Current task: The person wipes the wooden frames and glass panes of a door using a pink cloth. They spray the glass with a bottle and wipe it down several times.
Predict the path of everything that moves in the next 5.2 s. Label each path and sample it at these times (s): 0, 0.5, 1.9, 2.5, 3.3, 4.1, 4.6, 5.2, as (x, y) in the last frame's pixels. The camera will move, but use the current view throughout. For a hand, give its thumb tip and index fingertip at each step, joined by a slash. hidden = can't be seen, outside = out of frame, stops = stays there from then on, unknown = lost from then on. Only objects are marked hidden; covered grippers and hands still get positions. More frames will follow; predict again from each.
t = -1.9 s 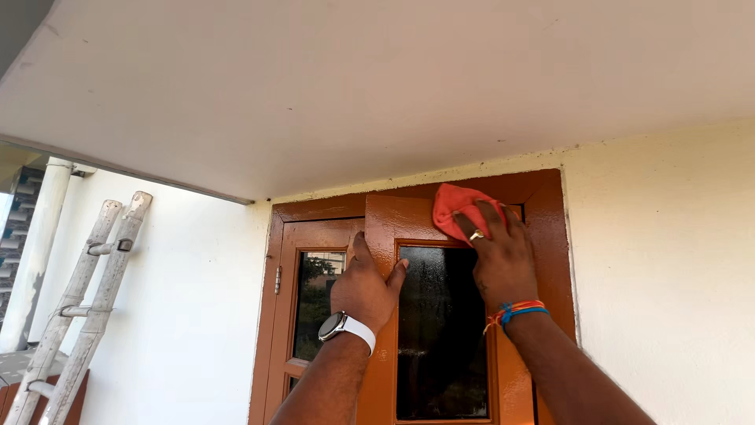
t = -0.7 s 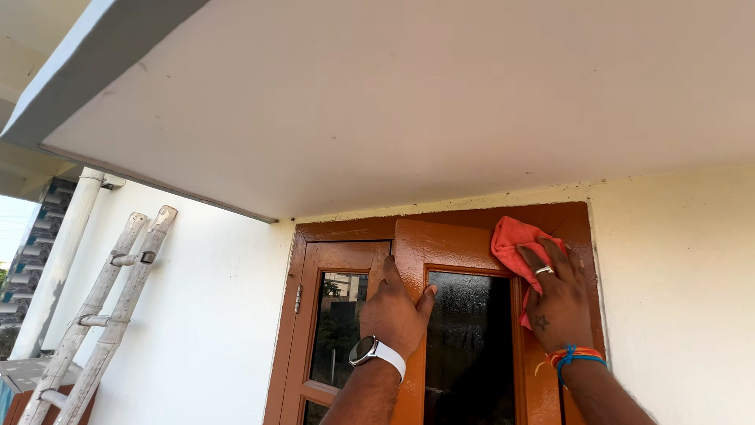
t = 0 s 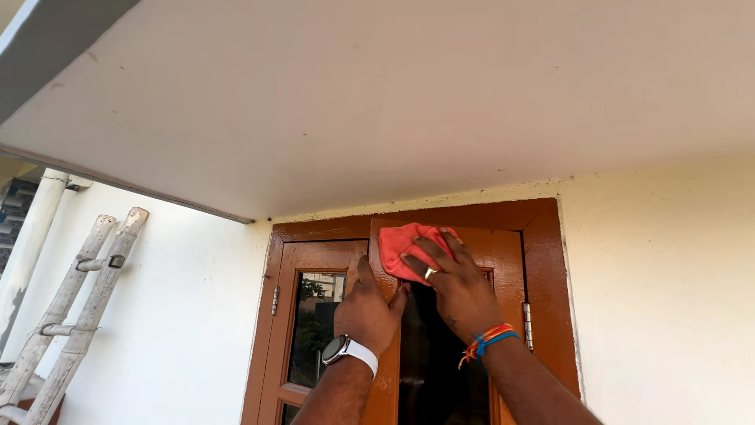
pink cloth: (409, 249) (482, 256) outside (422, 296) (451, 277) (498, 238) (366, 225) (493, 244)
wooden shutter with glass panes: (444, 342) (443, 356) (442, 370) (441, 360) (440, 361) (441, 351) stops
left hand: (405, 291)/(360, 260) (406, 285)/(360, 252) (405, 278)/(361, 253) (404, 274)/(361, 249) (402, 277)/(359, 252) (404, 276)/(363, 251) (408, 291)/(366, 250) (407, 278)/(365, 251)
right hand: (441, 280)/(408, 257) (495, 304)/(479, 265) outside (430, 325)/(417, 298) (472, 292)/(442, 282) (510, 248)/(507, 211) (381, 256)/(370, 225) (492, 264)/(489, 232)

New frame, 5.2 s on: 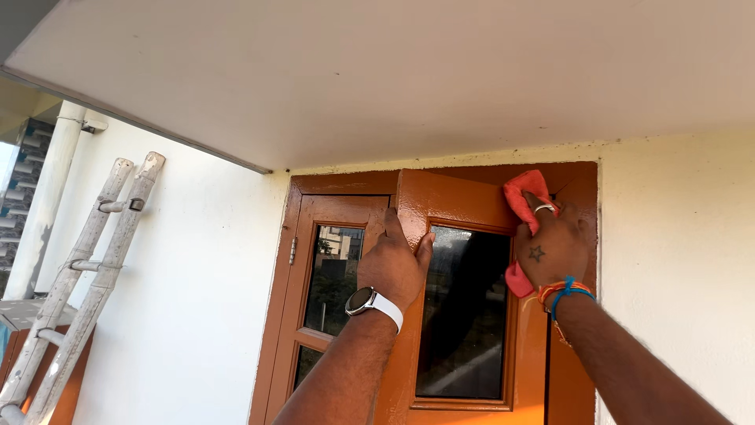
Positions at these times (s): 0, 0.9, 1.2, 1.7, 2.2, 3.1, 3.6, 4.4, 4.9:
pink cloth: (526, 207) (395, 229) (383, 337) (420, 211) (404, 387) (395, 381) (427, 270) (458, 331) (451, 331)
wooden shutter with glass panes: (467, 313) (463, 321) (463, 326) (462, 329) (461, 344) (463, 339) (462, 333) (408, 296) (401, 329)
left hand: (432, 237)/(387, 208) (367, 252)/(386, 245) (353, 261)/(389, 258) (351, 263)/(385, 260) (356, 272)/(386, 264) (358, 269)/(387, 270) (358, 277)/(388, 276) (393, 321)/(398, 270) (391, 316)/(393, 259)
right hand: (523, 228)/(523, 193) (418, 259)/(394, 229) (401, 375)/(386, 345) (434, 242)/(417, 216) (414, 423)/(401, 403) (412, 413)/(402, 394) (446, 294)/(430, 270) (458, 310)/(455, 297) (442, 309)/(449, 293)

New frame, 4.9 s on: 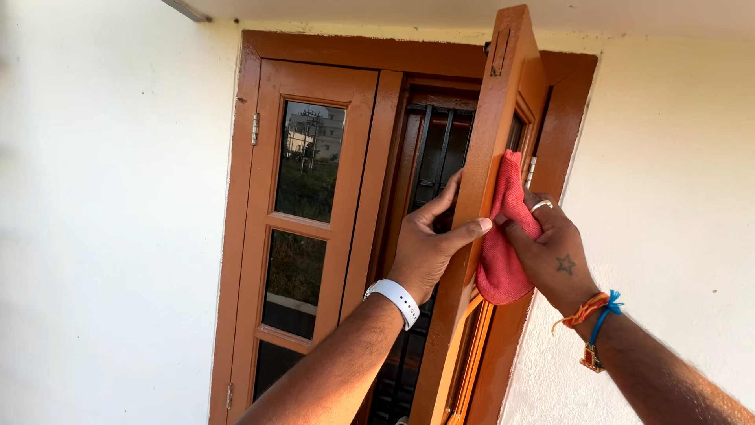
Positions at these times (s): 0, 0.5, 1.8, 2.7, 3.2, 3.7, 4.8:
pink cloth: (505, 236) (565, 152) (497, 75) (496, 177) (437, 320) (408, 393) outside
wooden shutter with glass panes: (484, 236) (495, 230) (479, 242) (475, 264) (462, 267) (447, 289) (444, 302)
left hand: (489, 226)/(463, 174) (500, 234)/(472, 186) (486, 264)/(469, 202) (401, 258)/(459, 267) (369, 277)/(427, 301) (349, 324)/(401, 361) (327, 398)/outside
right hand: (503, 219)/(500, 205) (581, 179)/(586, 113) (528, 116)/(491, 86) (530, 223)/(496, 189) (453, 362)/(441, 349) outside/(404, 418) outside

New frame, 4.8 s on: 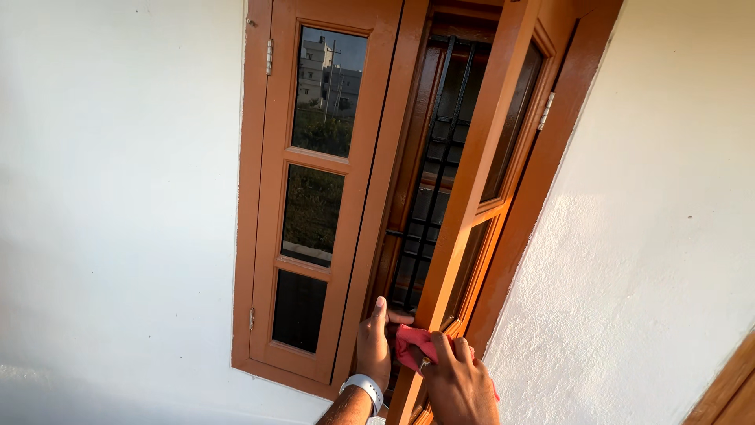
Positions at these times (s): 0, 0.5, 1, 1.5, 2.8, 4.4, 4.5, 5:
pink cloth: (418, 347) (424, 298) (400, 356) (387, 363) outside hidden hidden (509, 230)
wooden shutter with glass panes: (474, 213) (474, 198) (457, 223) (447, 246) (447, 304) (433, 206) (432, 203) (419, 191)
left hand: (378, 299)/(409, 324) (361, 321)/(403, 343) (354, 344)/(386, 372) (351, 337)/(378, 357) (349, 402)/outside (378, 267)/(366, 245) (375, 265)/(364, 248) (386, 205)/(357, 164)
right hand: (427, 375)/(426, 368) (431, 340)/(438, 327) (408, 385)/(408, 361) (392, 387)/(399, 380) outside (463, 342)/(469, 329) (470, 335)/(476, 320) (516, 237)/(531, 207)

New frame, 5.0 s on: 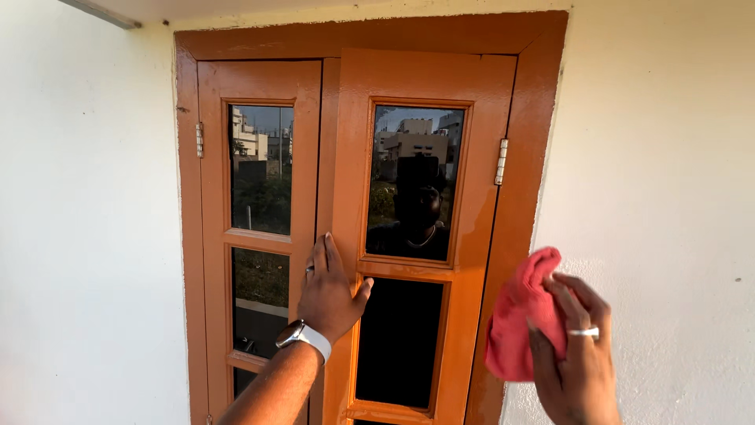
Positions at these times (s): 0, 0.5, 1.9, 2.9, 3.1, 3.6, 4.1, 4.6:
pink cloth: (525, 319) (496, 58) (432, 173) (379, 206) (389, 229) (399, 104) (448, 117) (409, 105)
wooden shutter with glass panes: (406, 262) (409, 249) (406, 237) (405, 235) (407, 233) (410, 222) (411, 225) (405, 220)
left hand: (365, 282)/(325, 234) (369, 238)/(331, 205) (359, 239)/(331, 206) (359, 238)/(331, 206) (361, 241)/(332, 206) (362, 235)/(336, 204) (360, 237)/(335, 204) (366, 188)/(342, 146)
right hand: (537, 328)/(553, 284) (514, 86)/(502, 53) (439, 198)/(435, 179) (391, 233)/(390, 229) (395, 256)/(395, 248) (412, 117)/(412, 114) (461, 135)/(460, 109) (416, 130)/(422, 114)

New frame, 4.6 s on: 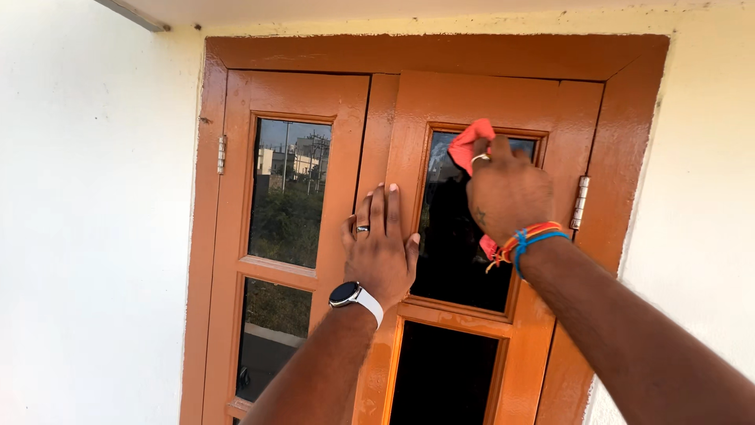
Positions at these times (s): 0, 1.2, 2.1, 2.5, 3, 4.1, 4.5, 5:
pink cloth: (474, 151) (503, 192) (517, 267) (600, 203) outside outside (519, 350) (428, 386)
wooden shutter with glass panes: (462, 289) (468, 294) (469, 296) (461, 303) (468, 321) (469, 330) (458, 331) (458, 334)
left hand: (414, 243)/(392, 193) (417, 253)/(398, 202) (415, 263)/(398, 209) (411, 267)/(392, 213) (410, 325)/(393, 275) (403, 387)/(385, 328) (399, 384)/(381, 325) (396, 384)/(380, 329)
right hand: (481, 181)/(488, 162) (517, 201)/(499, 176) (530, 268)/(523, 252) (623, 213)/(619, 206) outside outside (527, 367)/(517, 333) (432, 414)/(429, 387)

